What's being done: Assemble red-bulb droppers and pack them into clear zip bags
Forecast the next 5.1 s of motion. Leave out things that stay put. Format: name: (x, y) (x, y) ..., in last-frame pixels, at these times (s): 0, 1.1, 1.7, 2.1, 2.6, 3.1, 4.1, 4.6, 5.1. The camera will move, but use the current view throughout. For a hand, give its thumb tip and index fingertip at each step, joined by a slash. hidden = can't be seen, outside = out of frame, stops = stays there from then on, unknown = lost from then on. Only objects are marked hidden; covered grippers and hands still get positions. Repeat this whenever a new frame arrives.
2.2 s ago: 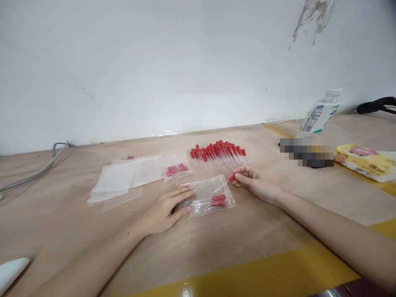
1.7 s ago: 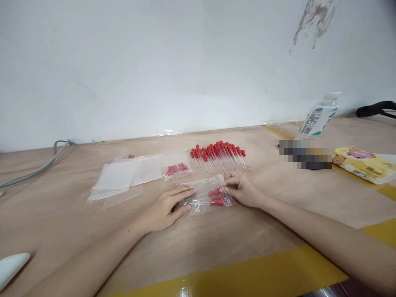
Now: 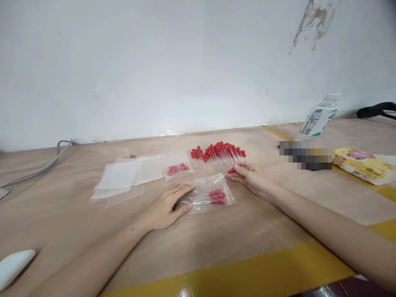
clear zip bag: (207, 193) (207, 193) (207, 194) (207, 193) (208, 194) (207, 194) (207, 194) (213, 182) (175, 163)
red-bulb dropper: (222, 177) (207, 191) (207, 192) (207, 192) (207, 192) (207, 192) hidden hidden hidden
red-bulb dropper: hidden hidden (206, 155) (207, 151) (237, 172) (225, 179) (205, 189) hidden hidden
left hand: (191, 205)/(197, 187) (192, 205)/(200, 190) (191, 205)/(198, 191) (191, 206)/(199, 192) (191, 205)/(200, 192) (191, 205)/(199, 191) (192, 205)/(200, 190) (186, 195)/(191, 180) (152, 175)/(152, 172)
right hand: (233, 165)/(236, 167) (224, 182)/(220, 184) (198, 146)/(203, 148) (210, 135)/(209, 139) (247, 159)/(249, 161) (236, 170)/(239, 169) (223, 175)/(223, 176) (226, 173)/(226, 175) (174, 166)/(178, 163)

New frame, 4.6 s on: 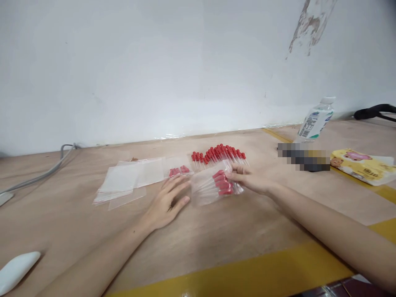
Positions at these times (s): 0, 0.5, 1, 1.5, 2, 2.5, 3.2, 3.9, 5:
clear zip bag: (213, 184) (176, 166) (168, 164) stops
clear zip bag: hidden (142, 173) (159, 172) (196, 199) (200, 198) stops
red-bulb dropper: hidden hidden hidden (201, 161) (225, 160) (230, 175) (211, 192) (204, 197) (203, 204)
left hand: (187, 197)/(191, 182) (153, 178)/(153, 175) (160, 180)/(169, 171) (183, 214)/(197, 201) (192, 210)/(197, 194) (193, 209)/(197, 194) (192, 209)/(197, 190) (192, 209)/(195, 193) (192, 209)/(195, 195)
right hand: (226, 175)/(226, 177) (175, 169)/(178, 165) (197, 155)/(198, 158) (197, 153)/(198, 155) (234, 150)/(237, 150) (238, 162)/(242, 162) (224, 193)/(227, 185) (218, 196)/(219, 199) (207, 161)/(206, 151)

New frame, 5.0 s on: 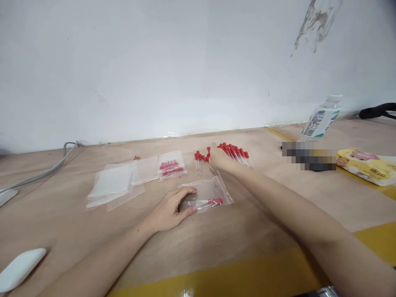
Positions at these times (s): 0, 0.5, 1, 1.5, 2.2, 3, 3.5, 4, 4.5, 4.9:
red-bulb dropper: (211, 163) (233, 171) (236, 173) (218, 189) (207, 193) (207, 199) stops
red-bulb dropper: hidden hidden hidden hidden hidden hidden (204, 165) (236, 168) (220, 183) (220, 188)
left hand: (196, 207)/(198, 194) (196, 206)/(199, 193) (196, 207)/(199, 192) (196, 207)/(198, 191) (197, 207)/(199, 191) (197, 208)/(190, 203) (196, 209)/(196, 197) (197, 209)/(199, 194) (196, 209)/(198, 189) (197, 209)/(198, 190)
right hand: (210, 159)/(209, 150) (231, 169)/(237, 158) (239, 169)/(245, 160) (229, 191)/(226, 186) (221, 191)/(220, 190) (218, 167)/(218, 169) (205, 162)/(204, 162) (233, 160)/(239, 150) (231, 168)/(229, 170) (233, 189)/(226, 182)

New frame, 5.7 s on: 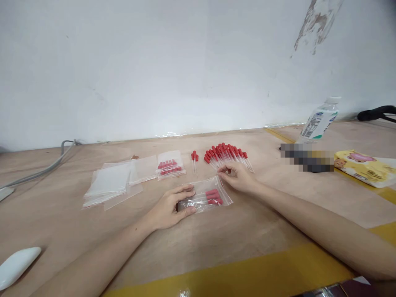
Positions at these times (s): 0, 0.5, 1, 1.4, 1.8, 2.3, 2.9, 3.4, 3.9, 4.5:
red-bulb dropper: hidden (197, 163) (230, 160) (219, 183) (206, 192) (204, 192) (204, 192) (204, 192) (204, 192) hidden
red-bulb dropper: hidden hidden hidden hidden hidden (203, 164) (202, 165) (234, 166) (230, 174) (215, 188)
right hand: (219, 174)/(218, 175) (192, 153)/(196, 153) (236, 143)/(239, 143) (230, 174)/(232, 173) (220, 188)/(220, 186) (222, 174)/(222, 176) (202, 161)/(201, 154) (234, 164)/(239, 150) (229, 172)/(236, 163) (224, 187)/(225, 184)

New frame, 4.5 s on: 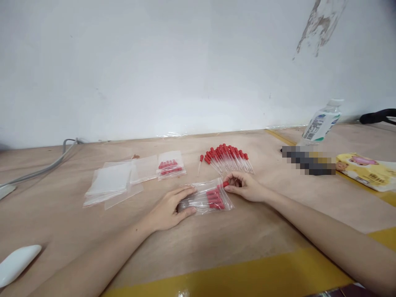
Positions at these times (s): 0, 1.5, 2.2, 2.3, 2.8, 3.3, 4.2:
clear zip bag: (205, 196) (206, 196) (194, 149) (188, 150) (176, 160) stops
clear zip bag: hidden (144, 168) (144, 168) (144, 168) (143, 168) (164, 200) (188, 195)
red-bulb dropper: (216, 189) (203, 190) hidden hidden hidden hidden hidden
red-bulb dropper: (200, 164) (200, 164) (200, 164) (200, 164) (200, 165) (200, 164) (227, 176)
left hand: (196, 209)/(198, 189) (196, 208)/(198, 189) (186, 194)/(186, 184) (176, 184)/(177, 180) (147, 176)/(146, 181) (177, 187)/(170, 203) (204, 207)/(208, 183)
right hand: (225, 188)/(225, 185) (217, 181)/(222, 181) (205, 147)/(207, 145) (197, 149)/(198, 147) (201, 165)/(201, 163) (197, 171)/(197, 161) (222, 174)/(228, 163)

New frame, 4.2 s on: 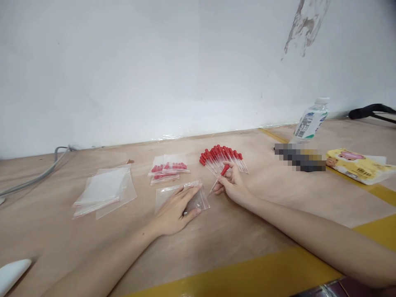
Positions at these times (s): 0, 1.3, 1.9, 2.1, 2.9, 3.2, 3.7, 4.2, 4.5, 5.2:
clear zip bag: (182, 199) (182, 199) (185, 199) (189, 199) (196, 196) (198, 196) (202, 194) stops
red-bulb dropper: (219, 179) (220, 180) (204, 197) (205, 199) (208, 195) (207, 197) (210, 200) (207, 204) stops
left hand: (200, 210)/(202, 185) (197, 207)/(200, 185) (200, 203)/(199, 182) (187, 206)/(201, 191) (193, 212)/(199, 196) (195, 212)/(201, 196) (195, 215)/(202, 197) (194, 214)/(202, 198) (193, 209)/(203, 201) (193, 211)/(201, 199)
right hand: (217, 176)/(223, 165) (222, 176)/(227, 169) (210, 199)/(209, 194) (212, 202)/(210, 191) (217, 186)/(220, 185) (215, 187)/(216, 194) (219, 192)/(222, 191) (220, 190)/(222, 187) (218, 166)/(219, 169) (211, 141)/(212, 142)

